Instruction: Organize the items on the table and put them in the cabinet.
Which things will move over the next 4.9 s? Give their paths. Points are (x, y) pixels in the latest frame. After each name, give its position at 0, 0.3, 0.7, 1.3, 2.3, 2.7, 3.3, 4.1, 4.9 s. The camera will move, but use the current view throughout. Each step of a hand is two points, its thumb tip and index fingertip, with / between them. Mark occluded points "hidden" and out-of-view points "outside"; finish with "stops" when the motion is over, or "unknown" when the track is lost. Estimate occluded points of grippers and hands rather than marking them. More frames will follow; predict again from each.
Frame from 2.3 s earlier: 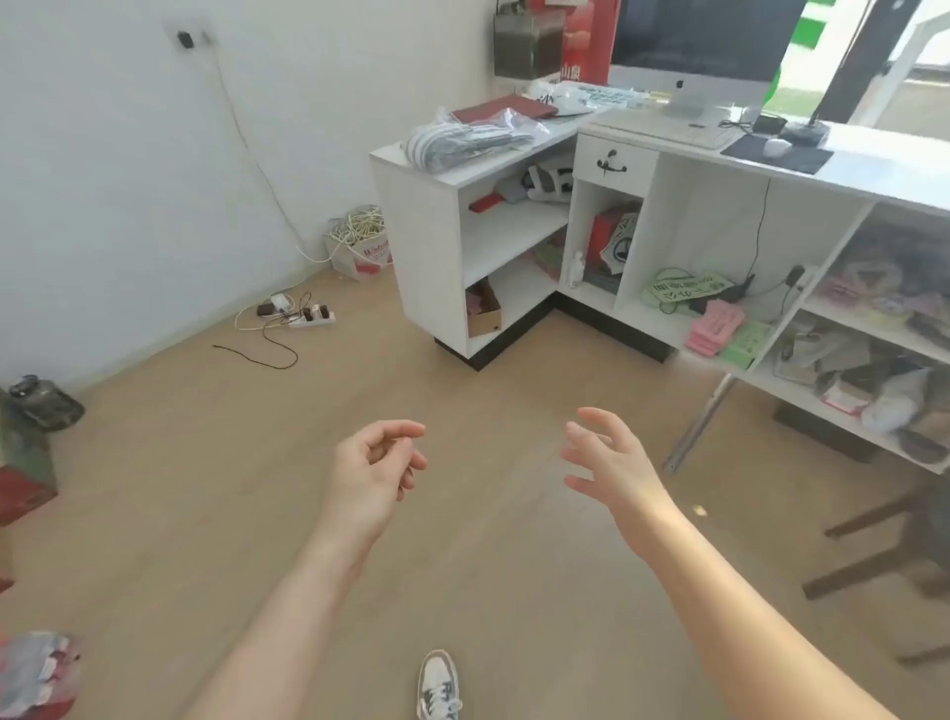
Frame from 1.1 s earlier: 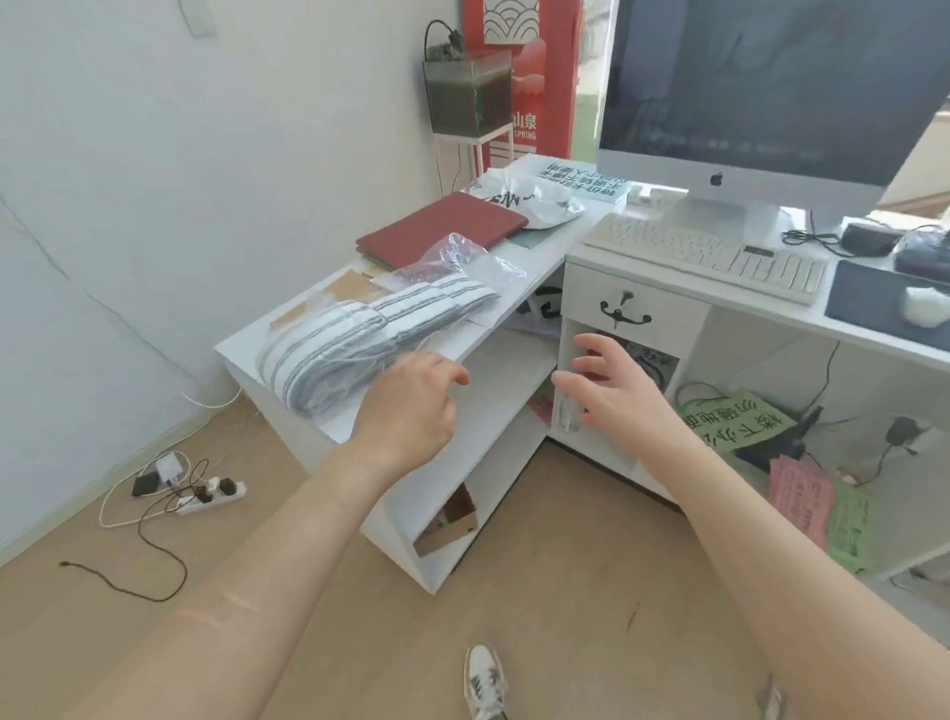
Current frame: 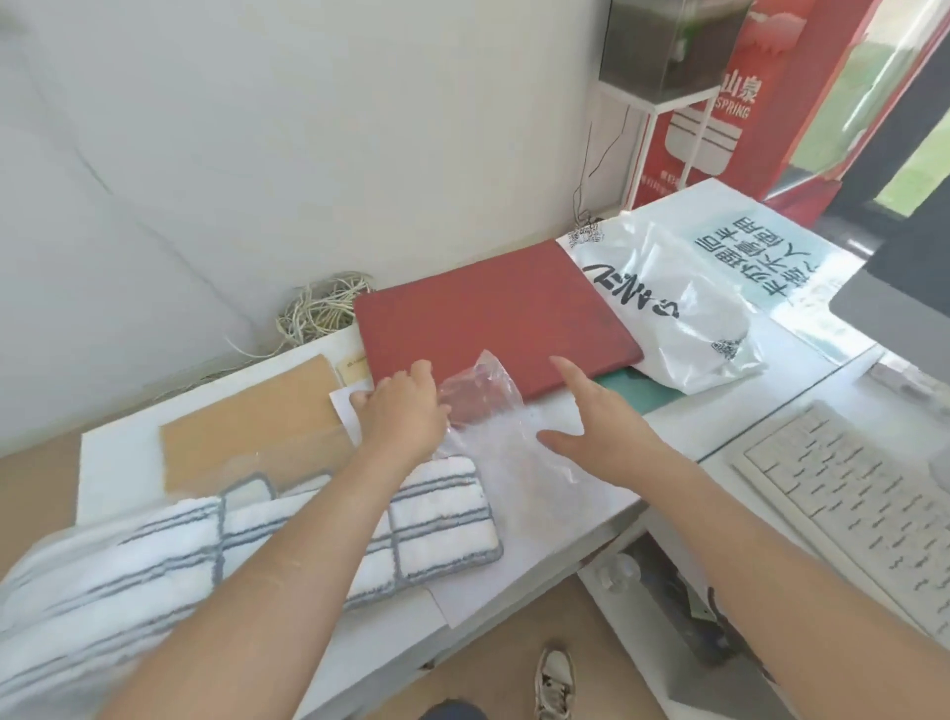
striped mop pads in clear plastic bag: (237, 564) (264, 525) (307, 499) (308, 479) (271, 244) outside outside (208, 305) (321, 480)
left hand: (445, 395)/(431, 371) (442, 314)/(447, 315) (355, 521)/(321, 430) (142, 541)/(164, 538) unknown
right hand: (538, 429)/(555, 352) (512, 369)/(515, 371) (463, 354)/(472, 275) (377, 476)/(328, 449) outside unknown

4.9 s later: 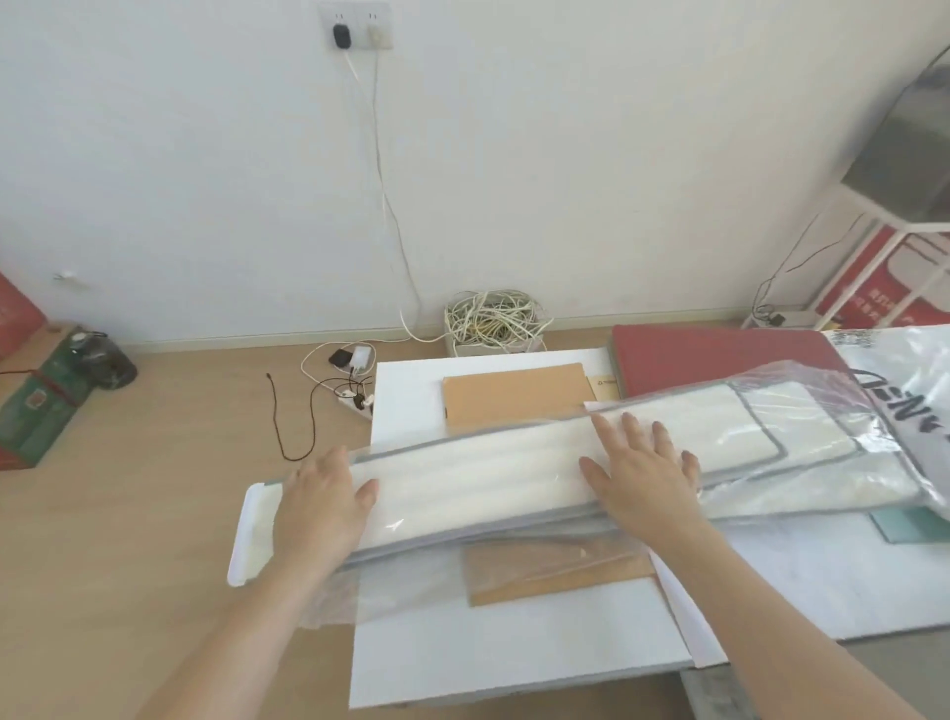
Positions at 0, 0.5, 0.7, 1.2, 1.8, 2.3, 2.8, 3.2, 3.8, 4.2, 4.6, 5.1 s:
striped mop pads in clear plastic bag: (572, 475) (576, 477) (604, 463) (566, 470) (604, 471) (542, 519) (603, 411) (588, 490) (561, 522) stops
red folder: (727, 361) (727, 361) (727, 361) (727, 361) (727, 361) (727, 361) (727, 361) (727, 361) (792, 384) (797, 368) (898, 237) (850, 440)
left hand: (368, 475)/(342, 449) (370, 450)/(347, 458) (304, 457)/(303, 454) (237, 532)/(244, 538) (433, 461)/(431, 432) (446, 513)/(461, 471) (477, 453)/(521, 419) (687, 454)/(647, 439) (681, 390)/(626, 369) (681, 354)/(633, 330) (714, 262)/(666, 198) (923, 481)/(931, 495)
right hand: (584, 453)/(594, 407) (631, 434)/(651, 385) (497, 475)/(488, 443) (333, 545)/(341, 557) (445, 508)/(456, 436) (587, 490)/(593, 418) (839, 435)/(785, 400) (758, 488)/(734, 441) (840, 404)/(864, 389) (854, 383)/(857, 374) outside outside/(921, 394)

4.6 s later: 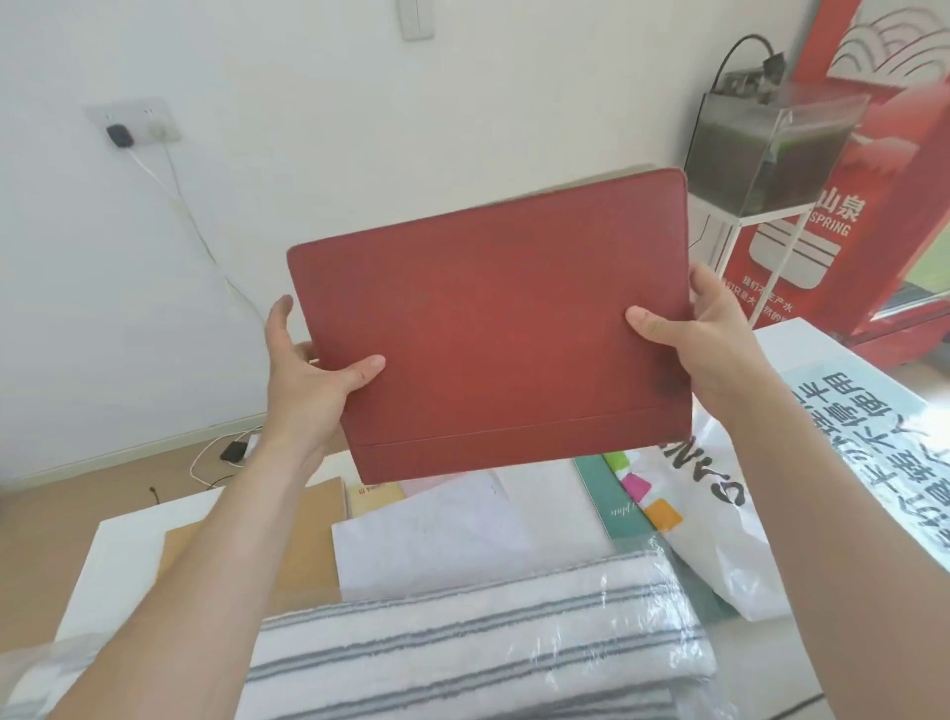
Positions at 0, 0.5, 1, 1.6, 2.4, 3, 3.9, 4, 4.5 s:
red folder: (497, 327) (491, 579) (553, 606) (587, 582) stops
white paper sheet: (430, 542) (430, 542) (430, 542) (411, 544) (306, 344) (549, 548) (636, 692) (683, 670) outside
yellow booklet with pink slip: (393, 493) (393, 493) (393, 493) (411, 472) (127, 50) (497, 355) (511, 512) (532, 559) (556, 593)
left hand: (381, 362)/(313, 300) (484, 686)/(516, 690) (373, 528)/(382, 492) (419, 511)/(395, 486) (89, 163)/(84, 123) (454, 379)/(452, 394) (468, 348)/(476, 365) (488, 407)/(493, 420) (505, 459)/(526, 443)
right hand: (625, 317)/(643, 277) (623, 483)/(632, 469) (608, 505)/(632, 446) (429, 555)/(428, 491) (369, 342)/(376, 295) (609, 483)/(594, 482) (688, 569)/(624, 577) (684, 572)/(626, 573) (694, 578)/(657, 586)

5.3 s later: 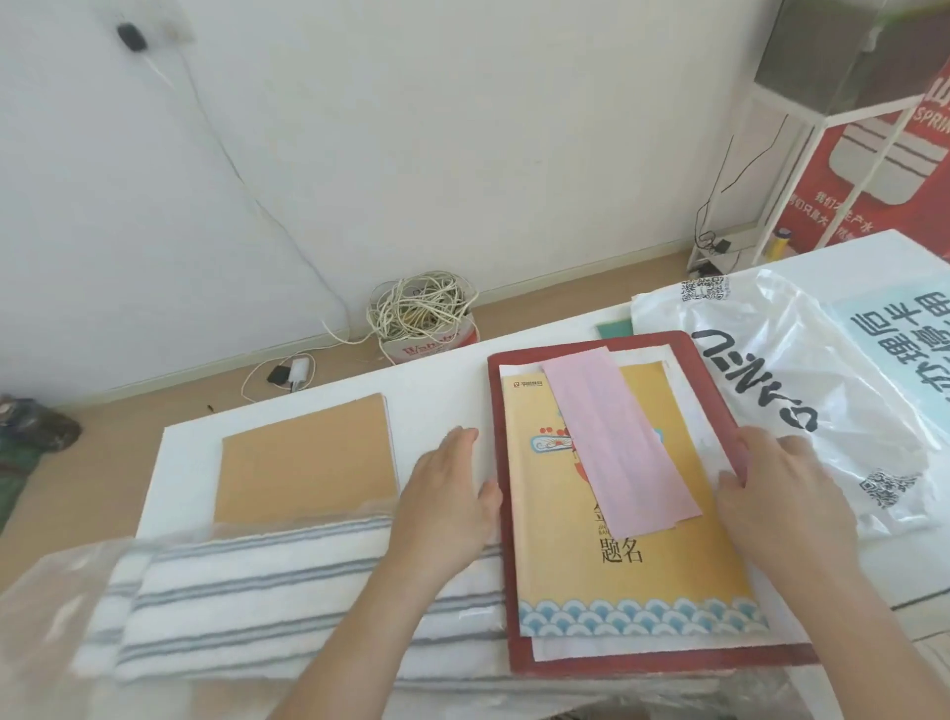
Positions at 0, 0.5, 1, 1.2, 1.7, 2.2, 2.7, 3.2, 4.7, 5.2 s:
brown paper notebook: (307, 468) (301, 473) (272, 486) (261, 490) (219, 485) (195, 381) outside outside (644, 490) (801, 505)
white SANFU plastic bag: (787, 386) (787, 386) (787, 386) (787, 386) (787, 386) (787, 386) (787, 386) (787, 386) (748, 393) (754, 374)
left hand: (487, 468)/(474, 419) (309, 477)/(270, 424) (291, 456)/(283, 424) (290, 459)/(289, 429) (288, 430)/(271, 423) (223, 434)/(187, 331) (99, 348)/(148, 328) (138, 170)/(102, 159) (526, 441)/(463, 413) (613, 440)/(660, 412)
right hand: (735, 471)/(735, 445) (360, 528)/(389, 506) (346, 541)/(357, 485) (345, 543)/(349, 514) (347, 490)/(396, 440) (350, 315)/(360, 348) (279, 270)/(369, 243) (464, 360)/(428, 345) (795, 391)/(850, 354) (836, 341)/(845, 337)

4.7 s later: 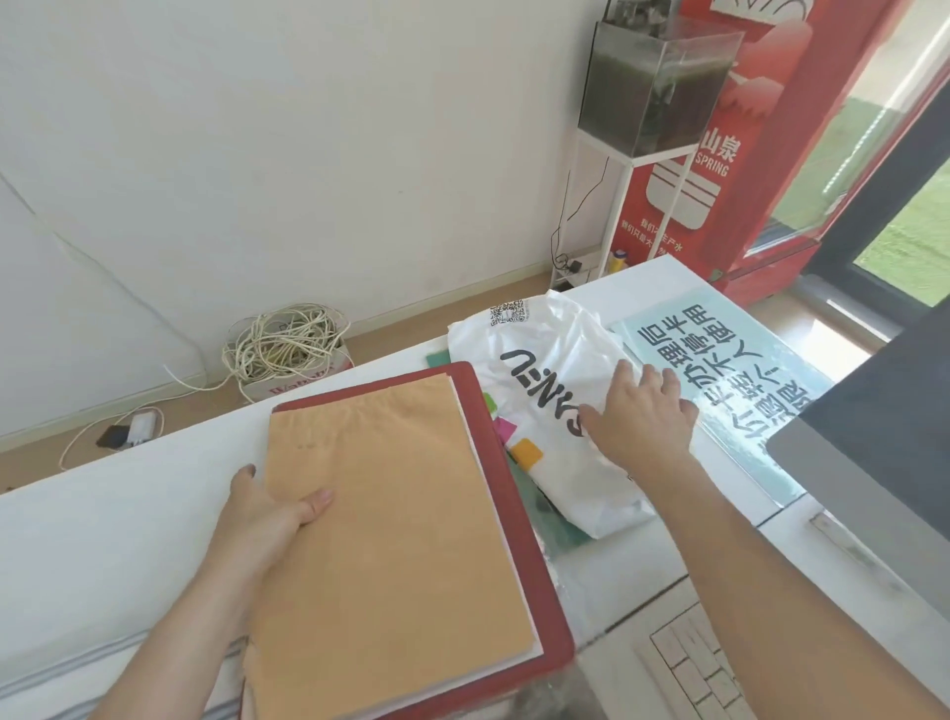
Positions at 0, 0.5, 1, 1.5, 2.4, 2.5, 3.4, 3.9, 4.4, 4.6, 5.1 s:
red folder: (522, 542) (522, 542) (522, 542) (522, 542) (522, 542) (522, 542) (522, 542) (522, 542) (522, 542) (522, 542) (432, 562)
brown paper notebook: (389, 542) (441, 558) (441, 558) (441, 558) (441, 558) (441, 558) (441, 558) hidden hidden hidden (505, 633)
white SANFU plastic bag: (557, 408) (566, 388) (471, 345) (401, 474) (71, 563) (68, 547) (99, 536) (326, 526) (368, 530) (376, 525) (377, 514)
green booklet: (549, 512) (549, 512) (549, 512) (575, 439) (282, 643) (288, 642) outside outside outside outside (167, 719)
dark packet with clear window: hidden hidden (596, 445) (567, 425) (443, 474) (445, 492) (401, 571) hidden hidden hidden hidden
left hand: (340, 490)/(276, 468) (422, 477)/(468, 440) (411, 336)/(394, 276) (343, 479)/(309, 428) (154, 486)/(161, 424) (245, 564)/(256, 473) (223, 496)/(274, 380) (459, 551)/(460, 506) (421, 587)/(392, 493) (346, 539)/(293, 487) (325, 518)/(301, 530)
right hand: (584, 404)/(624, 367) (611, 357)/(620, 351) (608, 326)/(594, 363) (587, 408)/(620, 416) (489, 468)/(489, 487) (486, 489)/(482, 509) (394, 557)/(401, 531) (429, 452)/(466, 389) (436, 526)/(434, 453) (434, 489)/(469, 404) (428, 482)/(490, 437)

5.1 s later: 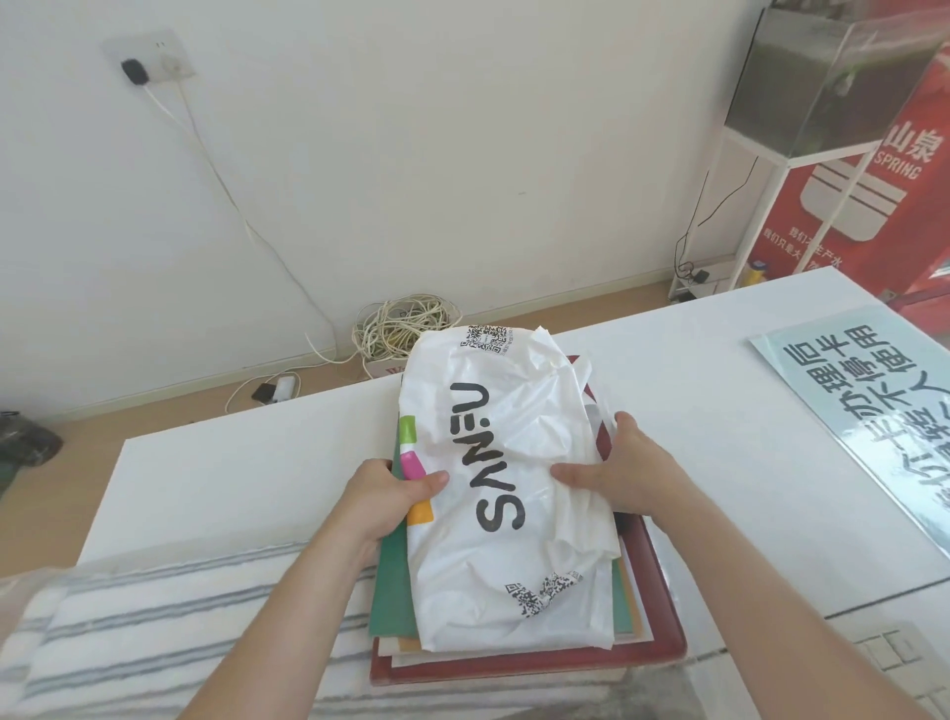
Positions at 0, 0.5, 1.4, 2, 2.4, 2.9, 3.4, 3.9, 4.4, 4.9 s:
red folder: (527, 549) (562, 525) outside (433, 708) (434, 696) (432, 667) (436, 617) (452, 583) (437, 648) (437, 648)
brown paper notebook: (631, 609) outside hidden hidden hidden hidden (433, 719) (443, 652) hidden hidden
white SANFU plastic bag: (505, 482) (485, 551) outside outside (408, 709) (409, 699) (427, 636) (448, 600) outside hidden
green booklet: (393, 579) outside outside outside (335, 708) outside (369, 685) (394, 629) (392, 652) (392, 652)
left hand: (453, 480)/(430, 487) (416, 540)/(382, 446) outside outside outside/(415, 674) outside outside/(376, 675) (405, 701)/(393, 617) outside outside/(39, 711)
right hand: (548, 465)/(609, 434) (561, 583)/(653, 518) outside outside (456, 713)/(499, 692) outside outside (448, 697)/(476, 668) outside outside

